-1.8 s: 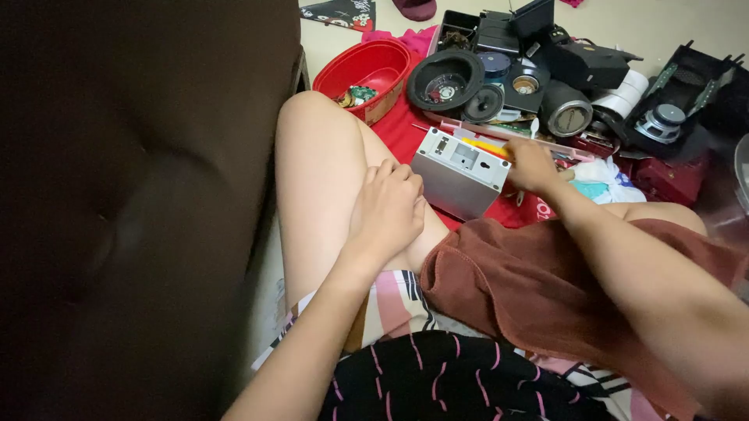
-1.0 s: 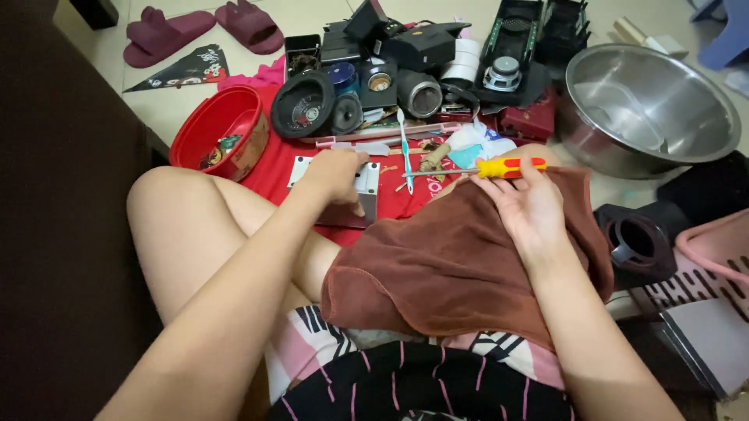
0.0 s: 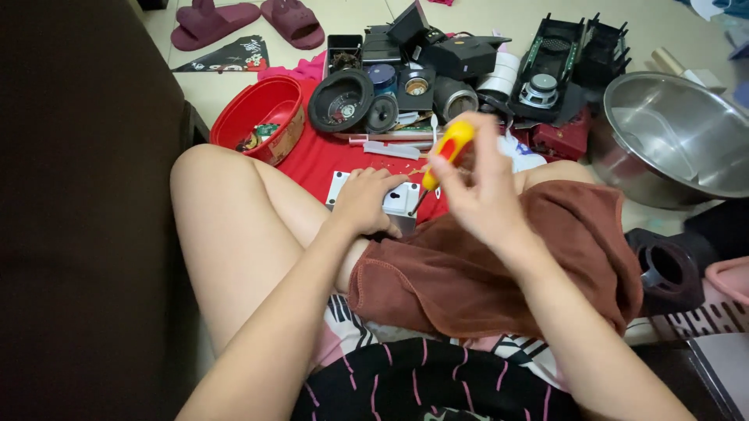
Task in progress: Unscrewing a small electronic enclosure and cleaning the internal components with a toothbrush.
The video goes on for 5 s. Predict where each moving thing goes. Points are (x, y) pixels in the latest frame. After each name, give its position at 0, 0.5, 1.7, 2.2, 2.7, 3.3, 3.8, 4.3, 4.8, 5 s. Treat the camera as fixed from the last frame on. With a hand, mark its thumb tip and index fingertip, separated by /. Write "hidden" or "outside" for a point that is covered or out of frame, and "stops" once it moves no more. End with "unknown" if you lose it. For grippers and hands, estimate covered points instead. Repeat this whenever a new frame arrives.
yellow and red screwdriver: (439, 167) (417, 185) (416, 182) (411, 189) (412, 184) (414, 180) (415, 180) (414, 190) stops
left hand: (396, 241)/(405, 179) (407, 233)/(406, 177) (408, 230)/(405, 176) (418, 201)/(412, 194) (427, 196)/(410, 191) (424, 197)/(408, 182) (427, 200)/(421, 189) (419, 200)/(414, 196) (428, 202)/(413, 195) (417, 198)/(410, 187)
right hand: (434, 156)/(454, 119) (408, 165)/(436, 164) (421, 200)/(423, 177) (417, 200)/(407, 184) (409, 183)/(434, 164) (400, 168)/(439, 167) (397, 192)/(418, 166) (430, 193)/(421, 194) (406, 188)/(423, 173) (421, 183)/(412, 170)

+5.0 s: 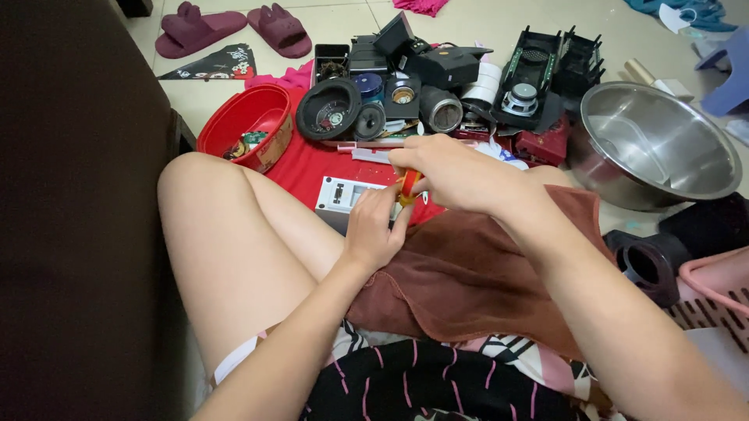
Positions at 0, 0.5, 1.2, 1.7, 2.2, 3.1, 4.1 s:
yellow and red screwdriver: (406, 193) (408, 192) (407, 193) (411, 189) (408, 182) (437, 147) (411, 152)
left hand: (411, 204)/(404, 193) (418, 206)/(399, 201) (421, 205)/(399, 197) (420, 203)/(401, 197) (412, 209)/(395, 199) (412, 224)/(378, 176) (412, 225)/(379, 181)
right hand: (416, 189)/(406, 177) (399, 189)/(411, 169) (396, 180)/(422, 173) (396, 171)/(423, 168) (392, 198)/(398, 154) (434, 133)/(447, 113) (398, 154)/(408, 131)

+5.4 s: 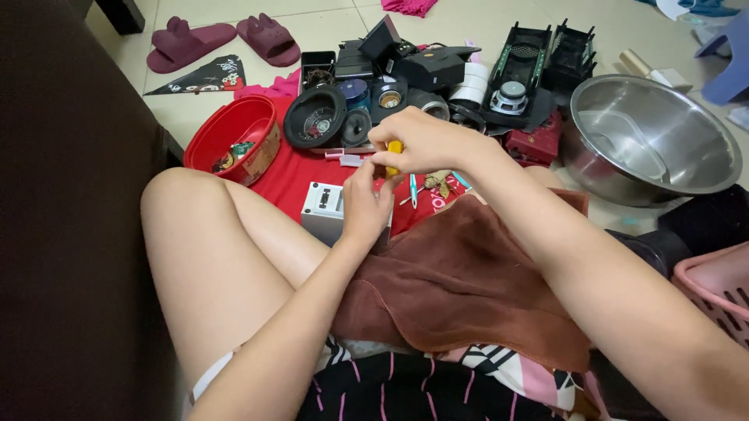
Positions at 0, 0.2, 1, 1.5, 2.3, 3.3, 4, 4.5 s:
right hand: (377, 157)/(390, 163) (372, 149)/(393, 152) (382, 166)/(383, 161) (391, 162)/(392, 150) (379, 153)/(405, 145) (378, 147)/(398, 140) (371, 142)/(398, 144) (387, 173)/(377, 172)

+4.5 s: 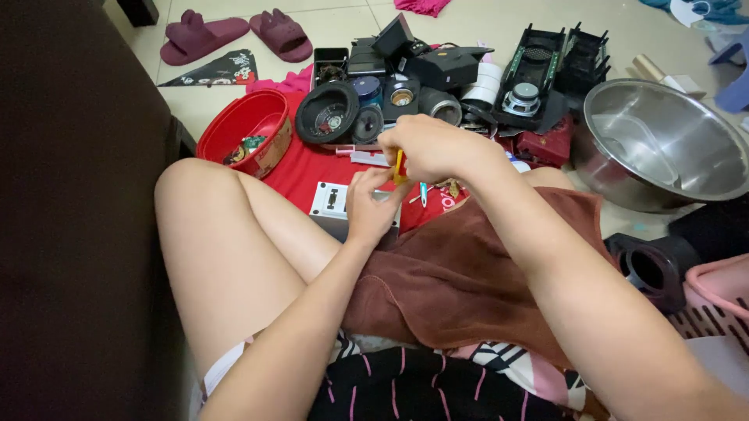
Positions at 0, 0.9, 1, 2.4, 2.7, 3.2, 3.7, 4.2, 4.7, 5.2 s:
left hand: (413, 184)/(403, 174) (408, 182)/(401, 171) (411, 183)/(400, 168) (415, 177)/(400, 164) (412, 176)/(397, 159) (408, 182)/(399, 178) (412, 186)/(400, 185) stops
right hand: (405, 169)/(395, 168) (390, 169)/(393, 157) (382, 148)/(412, 140) (388, 148)/(408, 128) (394, 152)/(389, 136) (364, 144)/(386, 154) (395, 139)/(417, 136) (405, 164)/(396, 163) (385, 142)/(413, 122) (388, 167)/(393, 149)

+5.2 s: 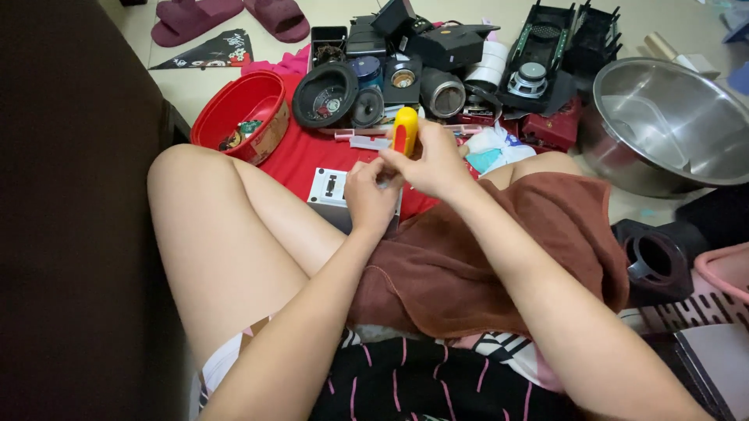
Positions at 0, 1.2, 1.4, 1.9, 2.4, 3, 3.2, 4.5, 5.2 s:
yellow and red screwdriver: (401, 145) (502, 167) (499, 172) (497, 175) (496, 173) (437, 142) (364, 139) (314, 178) (312, 178)
small silver speaker enclosure: (353, 200) (355, 202) (355, 202) (355, 202) (362, 190) (375, 200) stops
left hand: (404, 178)/(395, 174) (382, 160)/(389, 164) (322, 136)/(333, 153) (364, 219)/(342, 153) (356, 212)/(345, 167) (345, 221)/(311, 169) (341, 231)/(301, 186) (327, 199)/(316, 175) (329, 192)/(319, 173)
right hand: (386, 155)/(391, 136) (528, 146)/(522, 155) (520, 148)/(518, 159) (517, 151)/(521, 159) (518, 149)/(519, 158) (435, 119)/(444, 115) (342, 133)/(360, 119) (319, 183)/(304, 166) (307, 165)/(307, 151)

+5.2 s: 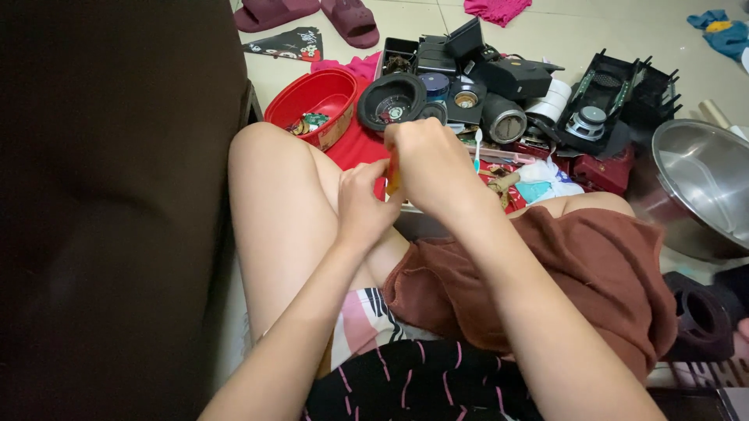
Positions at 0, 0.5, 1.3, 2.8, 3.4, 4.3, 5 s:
yellow and red screwdriver: (393, 178) (397, 176) (401, 176) (394, 176) (416, 151) (431, 119) (390, 149)
left hand: (398, 194)/(394, 175) (405, 193)/(398, 173) (410, 188)/(401, 163) (411, 193)/(388, 167) (415, 208)/(372, 159) (409, 203)/(364, 154) (401, 174)/(386, 151)
right hand: (392, 165)/(394, 152) (398, 153)/(400, 147) (407, 163)/(391, 145) (410, 173)/(400, 137) (400, 139)/(416, 131) (424, 104)/(444, 88) (378, 135)/(406, 131)

